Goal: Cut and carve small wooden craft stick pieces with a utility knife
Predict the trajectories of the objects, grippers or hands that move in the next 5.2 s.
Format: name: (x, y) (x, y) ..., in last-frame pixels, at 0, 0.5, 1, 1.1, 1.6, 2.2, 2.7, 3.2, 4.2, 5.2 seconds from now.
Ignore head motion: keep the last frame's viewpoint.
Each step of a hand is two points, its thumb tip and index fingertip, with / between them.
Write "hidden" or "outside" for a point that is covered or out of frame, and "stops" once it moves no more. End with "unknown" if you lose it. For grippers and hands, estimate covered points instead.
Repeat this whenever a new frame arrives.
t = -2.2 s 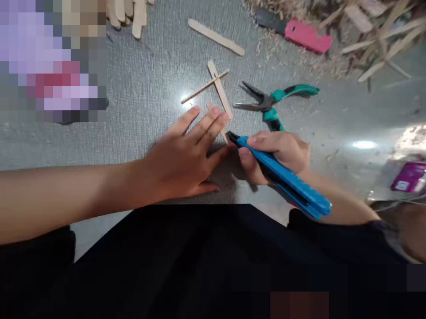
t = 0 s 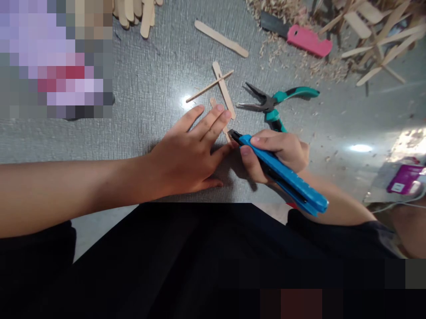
blue utility knife: (282, 174) (287, 173) (281, 173) (273, 176) (285, 169) (309, 166) (290, 164) (277, 175) (292, 175) (291, 177)
left hand: (222, 177)/(234, 142) (219, 177)/(233, 141) (219, 175)/(232, 141) (215, 175)/(227, 140) (214, 172)/(227, 136) (214, 174)/(234, 140) (214, 174)/(237, 142) (217, 172)/(233, 141) (215, 173)/(234, 143) (215, 174)/(231, 144)
right hand: (244, 151)/(250, 149) (246, 146)/(249, 148) (238, 147)/(248, 154) (238, 151)/(242, 152) (244, 147)/(236, 139) (257, 145)/(261, 130) (244, 149)/(246, 136) (238, 151)/(234, 149) (239, 156)/(247, 142) unknown

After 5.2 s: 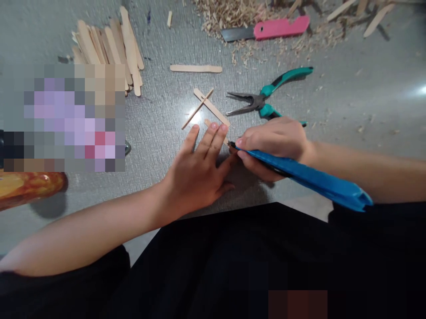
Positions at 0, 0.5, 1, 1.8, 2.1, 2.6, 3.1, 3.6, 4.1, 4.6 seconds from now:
blue utility knife: (303, 170) (303, 171) (304, 171) (306, 171) (303, 172) (300, 175) (305, 174) (311, 173) (287, 166) (306, 163)
flat wooden craft stick: (220, 136) (220, 137) (226, 140) (227, 147) (227, 147) (227, 147) (226, 146) (227, 147) (229, 150) (227, 139)
left hand: (230, 181)/(237, 149) (227, 181)/(235, 147) (229, 183)/(242, 150) (237, 185)/(230, 160) (237, 183)/(226, 161) (239, 185)/(225, 166) (235, 181)/(229, 161) (237, 181)/(229, 160) (244, 196)/(243, 174) (232, 191)/(237, 147)

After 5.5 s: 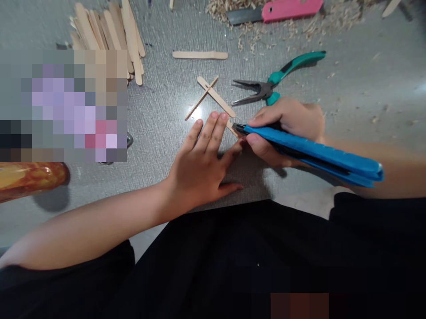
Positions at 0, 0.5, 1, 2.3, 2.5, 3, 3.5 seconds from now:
blue utility knife: (310, 152) (293, 168) hidden (312, 160) (311, 159) (316, 164) hidden
flat wooden craft stick: (231, 128) (231, 127) (231, 126) (240, 129) stops
left hand: (239, 185)/(241, 140) (241, 185)/(239, 140) (239, 183)/(242, 142) (241, 182)/(235, 153) (243, 180)/(237, 149) (242, 178)/(239, 145) (242, 177)/(237, 144)
right hand: (248, 141)/(249, 131) (239, 146)/(245, 140) unknown

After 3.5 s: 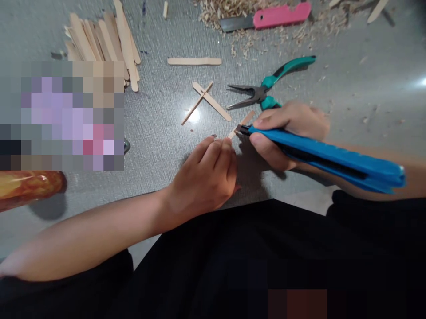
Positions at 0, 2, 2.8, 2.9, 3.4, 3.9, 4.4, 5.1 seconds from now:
blue utility knife: hidden (299, 157) (321, 159) (321, 158) (311, 159) (305, 164) (351, 170) (343, 225)
flat wooden craft stick: (237, 130) (235, 130) (232, 131) (232, 131) (232, 130) (231, 130) (233, 131) (238, 152)
slotted wooden craft stick: (212, 102) (212, 102) (204, 101) (207, 108) stops
thin wooden strip: (198, 103) (198, 103) (189, 98) (192, 103) stops
left hand: (239, 179)/(233, 147) (240, 180)/(231, 151) (232, 177)/(246, 142) (231, 177)/(246, 141) (233, 177)/(244, 139) (234, 178)/(242, 140) (231, 176)/(246, 142) (232, 176)/(244, 158)

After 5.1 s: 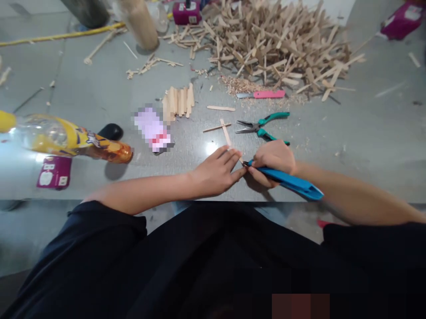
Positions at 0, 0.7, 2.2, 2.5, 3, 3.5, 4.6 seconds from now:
blue utility knife: (285, 180) (311, 125) (262, 107) stops
teal-handled needle-nose pliers: (257, 128) (257, 128) (257, 126) (262, 123) (250, 115) (248, 129) (250, 138)
flat wooden craft stick: (241, 160) (239, 165) (232, 133) (223, 127) (212, 121) (210, 121) (220, 125)
left hand: (235, 177)/(245, 166) (234, 163)/(238, 159) (231, 138)/(224, 140) (227, 131)/(218, 137) (215, 122)/(208, 131) (221, 125)/(216, 132) (224, 126)/(225, 137)
right hand: (244, 174)/(254, 170) (265, 125)/(267, 119) (257, 141)/(260, 122) (266, 131)/(267, 121) (248, 127)/(245, 110) (246, 135)/(245, 122) (249, 145)/(244, 138)

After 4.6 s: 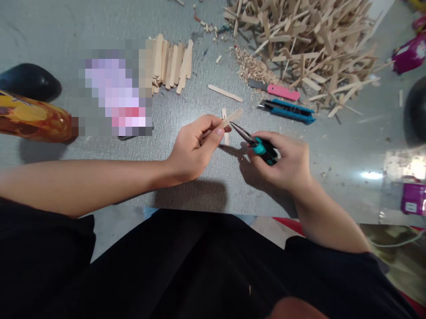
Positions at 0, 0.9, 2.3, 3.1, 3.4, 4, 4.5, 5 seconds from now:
teal-handled needle-nose pliers: (256, 144) (254, 146) (253, 149) (252, 152) (253, 152) (256, 145) (256, 147) (252, 156)
left hand: (235, 126)/(228, 137) (232, 129)/(230, 138) (236, 125)/(229, 140) (233, 123)/(224, 143) (238, 122)/(225, 143) (236, 124)/(225, 143) (236, 126)/(224, 147) (240, 128)/(223, 150)
right hand: (252, 152)/(247, 142) (249, 155)/(246, 149) (245, 160)/(243, 153) (242, 165)/(239, 163) (243, 165)/(241, 163) (248, 156)/(248, 157) (249, 155)/(245, 151) (239, 173)/(239, 168)

